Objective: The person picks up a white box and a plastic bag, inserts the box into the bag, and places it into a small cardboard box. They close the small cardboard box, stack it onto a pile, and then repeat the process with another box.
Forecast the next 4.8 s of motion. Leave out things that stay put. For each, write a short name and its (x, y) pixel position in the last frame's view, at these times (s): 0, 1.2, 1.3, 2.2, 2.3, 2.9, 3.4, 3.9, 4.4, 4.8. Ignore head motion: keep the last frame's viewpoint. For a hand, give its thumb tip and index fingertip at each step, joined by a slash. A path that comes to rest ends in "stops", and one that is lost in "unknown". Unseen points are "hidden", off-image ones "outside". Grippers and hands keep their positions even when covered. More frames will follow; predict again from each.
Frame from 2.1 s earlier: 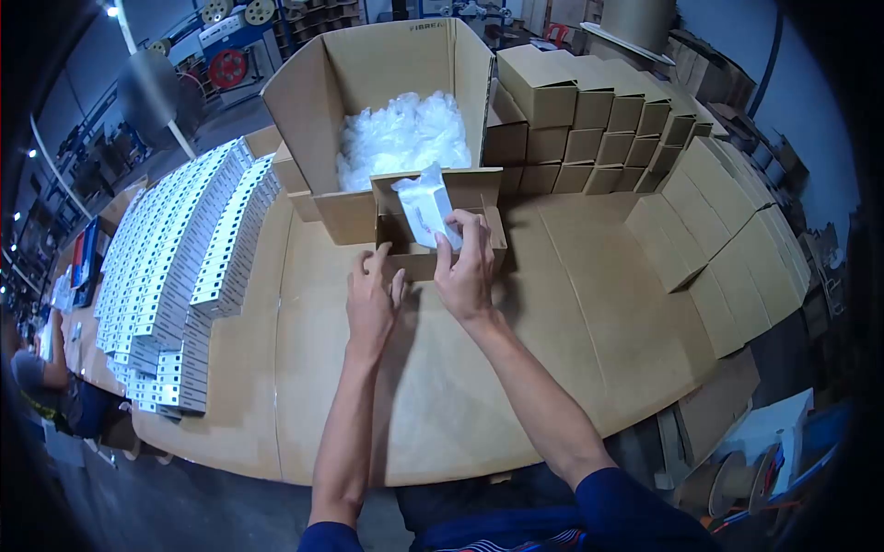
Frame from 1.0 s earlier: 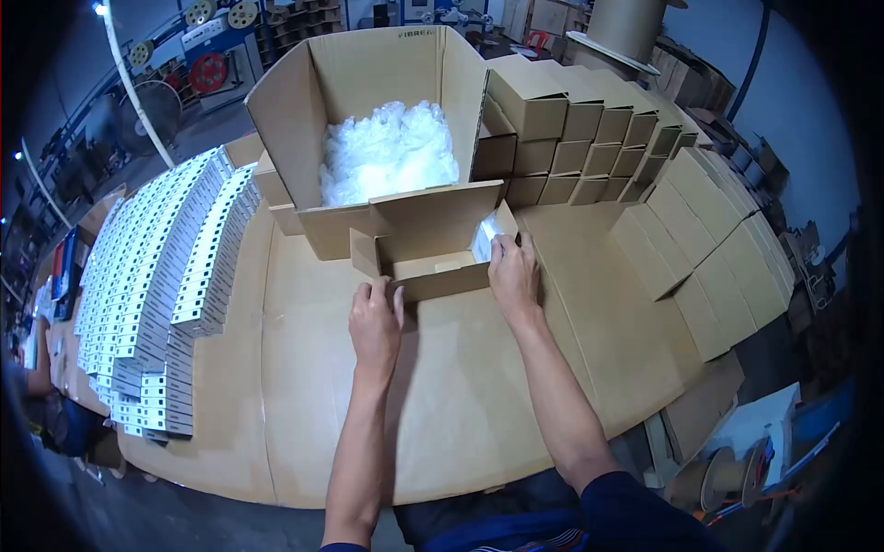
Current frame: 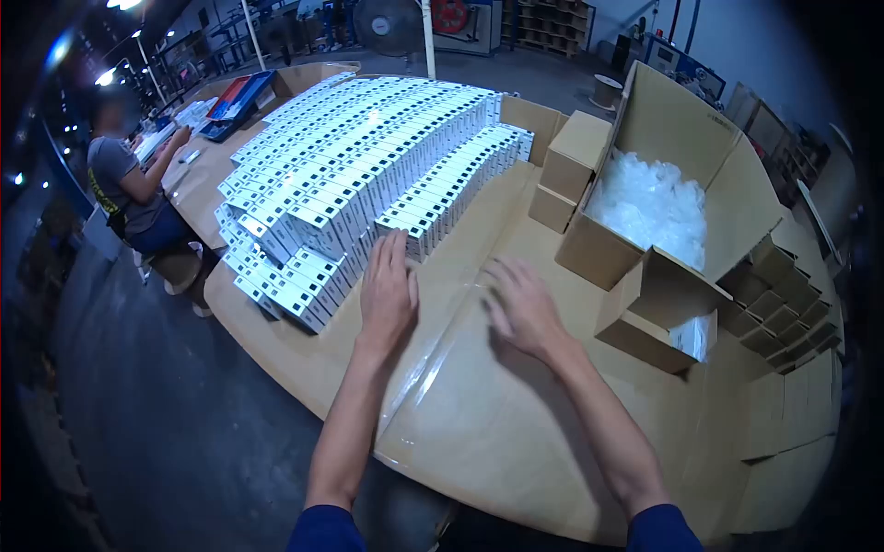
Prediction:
white box: (398, 237) (671, 241) (725, 217) (758, 235) (751, 264) (696, 474) (681, 483) (677, 489) (683, 493) (676, 498)
clear plastic bag: hidden hidden hidden (704, 240) (705, 277) (642, 473) (634, 483) (625, 505) (632, 509) (629, 516)
left hand: (412, 273)/(405, 234) (616, 263)/(609, 249) (649, 226)/(640, 215) (700, 233)/(692, 227) (697, 268)/(689, 264) (642, 458)/(640, 466) (611, 473)/(630, 450) (625, 481)/(622, 479) (629, 496)/(636, 483) (634, 496)/(638, 496)
right hand: (498, 304)/(492, 264) (650, 252)/(638, 247) (703, 233)/(693, 224) (721, 244)/(712, 226) (717, 279)/(707, 274) (668, 473)/(648, 478) (666, 481)/(656, 487) (643, 505)/(642, 488) (650, 499)/(638, 500) (638, 505)/(640, 500)

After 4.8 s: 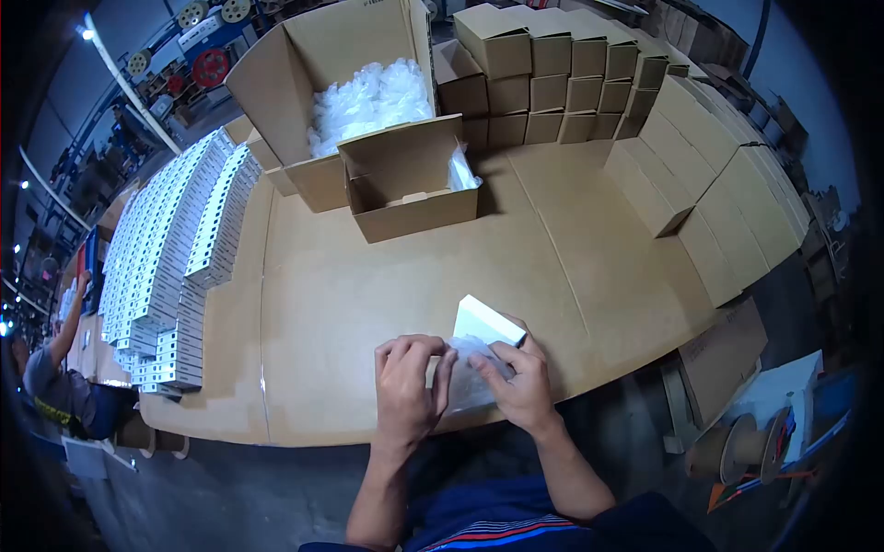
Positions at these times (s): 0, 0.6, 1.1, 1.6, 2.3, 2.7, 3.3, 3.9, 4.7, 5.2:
white box: (488, 328) (500, 331) (503, 325) (498, 298) (473, 313) (427, 320) (425, 303) (440, 313) (410, 324) (422, 333)
clear plastic bag: (467, 375) (447, 365) (436, 351) (452, 371) (439, 368) (455, 370) (446, 370) (447, 365) (428, 369) (433, 370)
left hand: (448, 353)/(441, 351) (391, 329)/(382, 323) (461, 370)/(436, 340) (465, 380)/(440, 353) (460, 377)/(431, 347) (465, 379)/(435, 344) (461, 386)/(438, 350) (458, 377)/(431, 343) (384, 342)/(395, 330) (386, 348)/(400, 338)
right hand: (471, 359)/(479, 352) (485, 363)/(494, 361) (492, 356)/(494, 353) (510, 310)/(524, 271) (494, 326)/(482, 319) (450, 319)/(426, 304) (448, 296)/(458, 269) (455, 292)/(464, 279) (463, 338)/(461, 330) (465, 333)/(464, 327)

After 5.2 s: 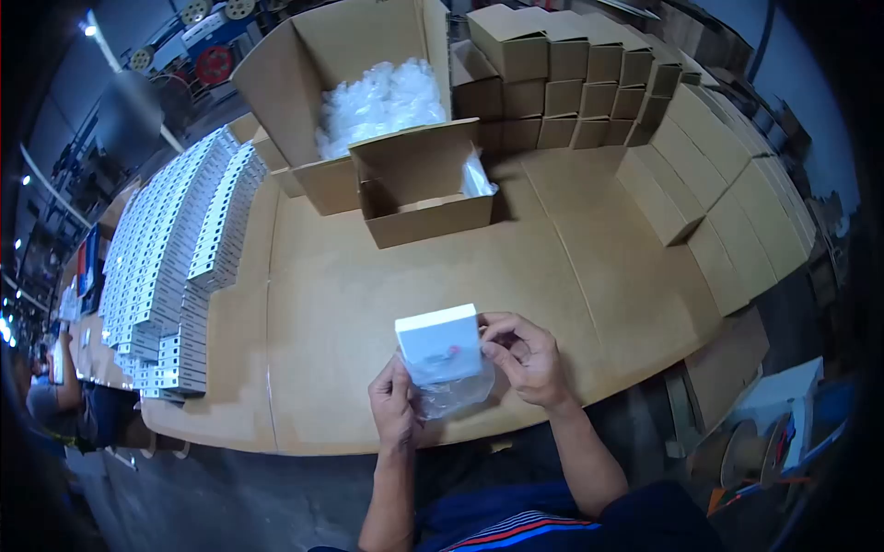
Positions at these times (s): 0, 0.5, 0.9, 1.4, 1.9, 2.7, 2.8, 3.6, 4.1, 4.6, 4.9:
white box: (439, 345) (445, 359) (438, 361) (460, 366) (451, 368) (447, 366) (446, 361) (451, 165) (468, 179) stops
clear plastic bag: (450, 384) (446, 362) (435, 360) (460, 366) (451, 364) (444, 367) (443, 362) (448, 162) (466, 177) stops
left hand: (401, 360)/(414, 349) (397, 356)/(404, 348) (380, 351)/(387, 344) (425, 361)/(439, 358) (398, 354)/(421, 359) (447, 373)/(447, 357) (442, 367)/(442, 350) (392, 263)/(366, 215) (403, 264)/(367, 217) (408, 260)/(369, 212) (336, 293)/(295, 247)
right hand: (484, 347)/(483, 341) (483, 354)/(480, 347) (445, 394)/(459, 337) (476, 365)/(470, 356) (472, 380)/(464, 356) (477, 378)/(470, 357) (476, 372)/(473, 353) (454, 181)/(453, 166) (465, 184)/(472, 177) (465, 182)/(470, 179) (457, 201)/(480, 163)

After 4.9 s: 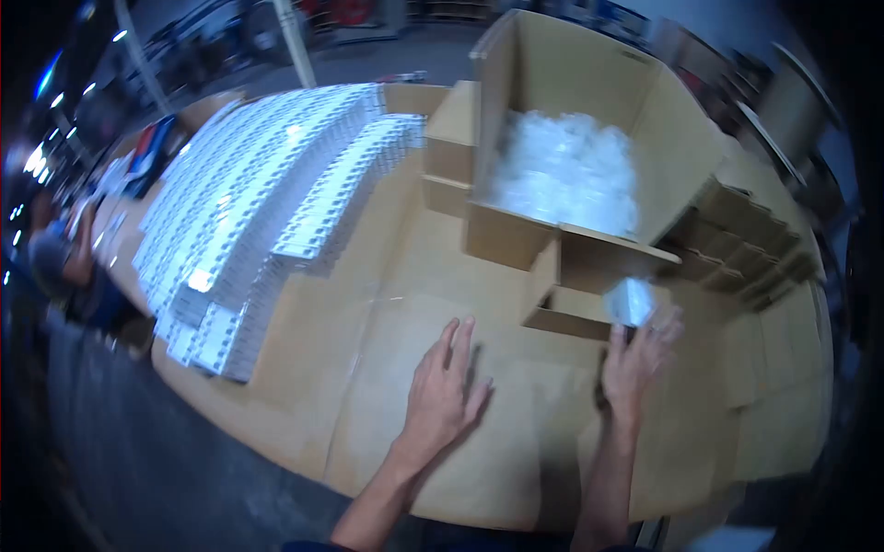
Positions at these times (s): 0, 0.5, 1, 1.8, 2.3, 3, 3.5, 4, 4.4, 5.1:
white box: hidden (289, 260) (298, 282) (662, 176) (659, 173) (645, 430) (622, 490) (596, 493) (609, 487) (604, 498)
clear plastic bag: hidden hidden hidden hidden (575, 119) (602, 459) (587, 484) (558, 514) (559, 502) (570, 507)
left hand: (485, 382)/(465, 320) (306, 290)/(289, 252) (295, 301)/(293, 284) (562, 163)/(559, 153) (574, 121)/(556, 121) (602, 462)/(580, 459) (570, 496)/(571, 476) (545, 495)/(552, 496) (551, 517)/(542, 505) (556, 505)/(564, 507)
right hand: (623, 328)/(660, 304) (346, 286)/(317, 233) (346, 277)/(312, 229) (650, 198)/(640, 180) (632, 185)/(641, 163) (614, 457)/(619, 442) (613, 497)/(597, 491) (566, 518)/(569, 503) (576, 508)/(586, 501) (576, 519)/(585, 510)

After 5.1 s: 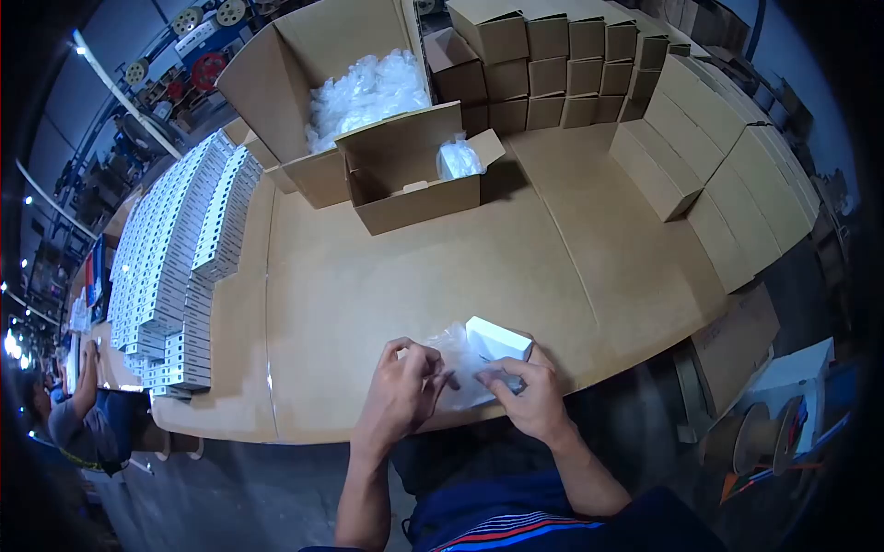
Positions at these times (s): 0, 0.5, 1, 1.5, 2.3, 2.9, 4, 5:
white box: (497, 346) (503, 337) (519, 296) (454, 334) (443, 357) (456, 364) (468, 360) (462, 353)
clear plastic bag: (457, 367) (451, 356) (463, 371) (470, 380) (455, 380) (456, 360) (467, 356) (461, 354)
left hand: (438, 369)/(435, 364) (472, 382)/(449, 349) (468, 387)/(450, 363) (475, 386)/(453, 353) (415, 370)/(429, 353) (406, 378)/(412, 334) (433, 345)/(440, 354) (451, 362)/(453, 345)
right hand: (481, 382)/(488, 369) (481, 372)/(489, 361) (535, 312)/(553, 276) (499, 332)/(464, 327) (470, 351)/(477, 302) (491, 345)/(488, 340) (491, 352)/(487, 348) (483, 363)/(470, 334)

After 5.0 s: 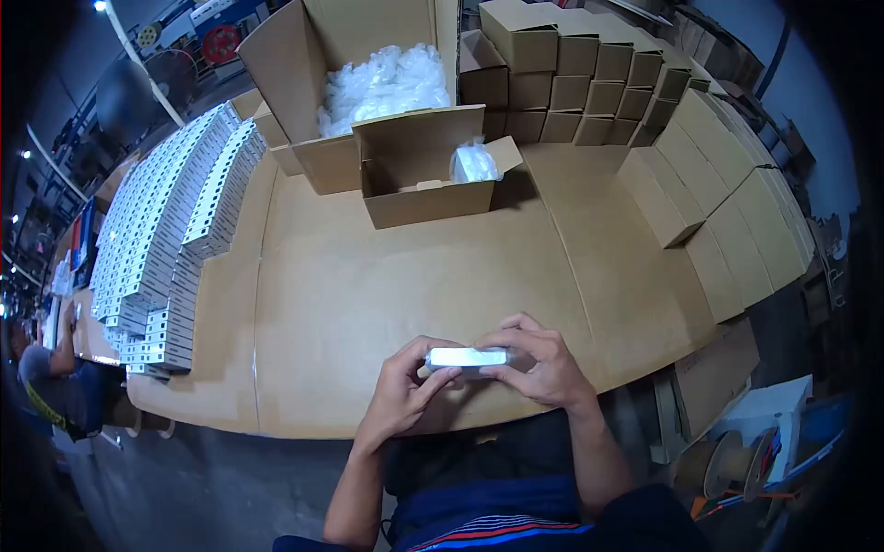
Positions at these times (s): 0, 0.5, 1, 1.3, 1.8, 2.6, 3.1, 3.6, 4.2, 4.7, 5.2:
white box: (467, 359) (467, 203) (453, 151) (455, 160) (457, 163) (459, 169) (459, 169) (459, 169) (459, 169) (459, 169) hidden
clear plastic bag: (467, 360) (467, 205) (451, 149) (453, 158) (455, 161) (460, 166) (460, 166) (460, 166) (460, 166) (460, 166) hidden
white box: hidden hidden hidden hidden hidden (190, 240) (195, 253) (270, 169) (425, 47) (422, 49) (414, 70)
clear plastic bag: hidden hidden hidden hidden hidden hidden hidden hidden hidden (380, 31) (369, 102)
left hand: (455, 368)/(457, 350) (406, 273)/(378, 221) (390, 240)/(371, 189) (395, 235)/(372, 188) (401, 237)/(374, 189) (210, 258)/(185, 231) (195, 266)/(189, 254) (271, 210)/(259, 200) (404, 67)/(407, 57) (368, 19)/(362, 19) (328, 82)/(335, 82)
right hand: (488, 371)/(480, 341) (484, 212)/(494, 197) (455, 164)/(464, 158) (458, 170)/(466, 168) (459, 171)/(464, 169) (236, 250)/(209, 217) (225, 239)/(196, 213) (281, 182)/(269, 182) (425, 65)/(413, 44) (407, 68)/(412, 45) (395, 90)/(413, 107)

